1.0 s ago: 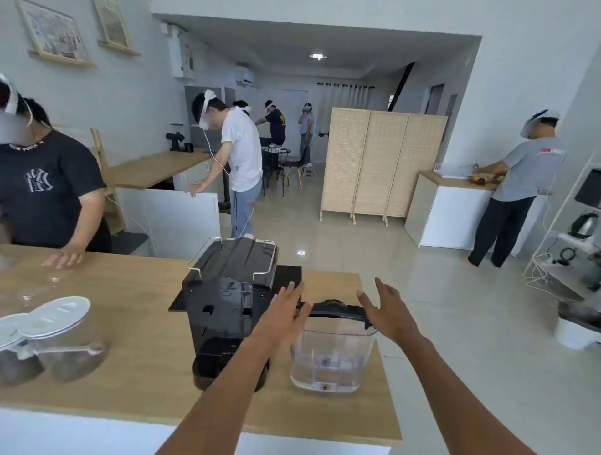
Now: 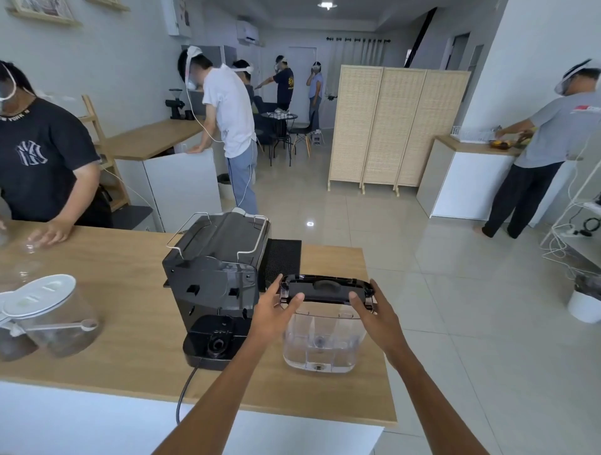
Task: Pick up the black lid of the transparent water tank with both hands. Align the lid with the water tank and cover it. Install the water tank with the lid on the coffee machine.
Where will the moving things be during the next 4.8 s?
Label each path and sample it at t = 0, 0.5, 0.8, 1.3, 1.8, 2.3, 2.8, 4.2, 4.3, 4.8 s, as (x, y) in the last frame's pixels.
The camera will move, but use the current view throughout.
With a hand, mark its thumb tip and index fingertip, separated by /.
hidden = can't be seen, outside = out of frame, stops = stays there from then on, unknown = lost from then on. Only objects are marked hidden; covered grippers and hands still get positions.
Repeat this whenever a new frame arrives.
black water tank lid: (326, 289) (326, 283) (326, 281) (325, 282) (327, 286) (327, 295) (327, 298) (289, 294) (274, 291) (212, 270)
transparent water tank: (323, 338) (323, 338) (323, 338) (323, 338) (323, 338) (323, 338) (323, 338) (286, 341) (271, 339) (212, 319)
left hand: (303, 296)/(280, 276) (307, 291)/(287, 275) (303, 297)/(280, 277) (309, 294)/(285, 276) (289, 265)/(298, 288) (288, 285)/(289, 267) (296, 300)/(285, 272) (259, 326)/(233, 273) (244, 322)/(218, 268) (186, 302)/(160, 250)
right hand: (350, 292)/(369, 277) (351, 293)/(364, 275) (350, 292)/(368, 271) (369, 268)/(355, 275) (366, 271)/(362, 267) (364, 293)/(369, 272) (356, 308)/(373, 278) (313, 331)/(341, 280) (298, 328)/(327, 276) (238, 307)/(270, 258)

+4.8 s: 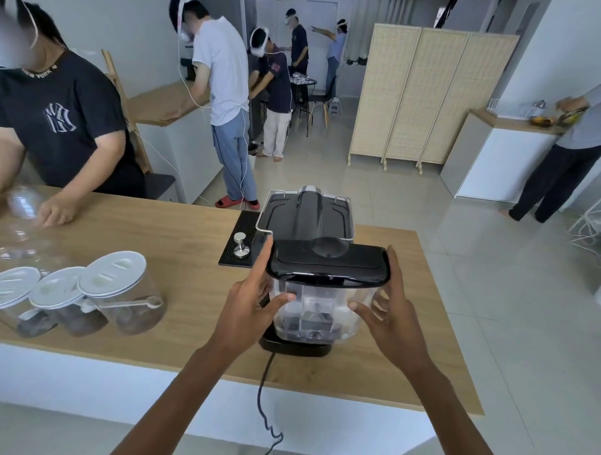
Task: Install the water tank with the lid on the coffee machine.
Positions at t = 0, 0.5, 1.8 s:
black water tank lid: (329, 262) (305, 253) (303, 265)
transparent water tank: (319, 311) (293, 301) (293, 309)
left hand: (292, 293)/(265, 236) (272, 279)/(247, 231) (267, 289)/(244, 247)
right hand: (350, 302)/(387, 249) (326, 290)/(365, 242) (323, 300)/(361, 263)

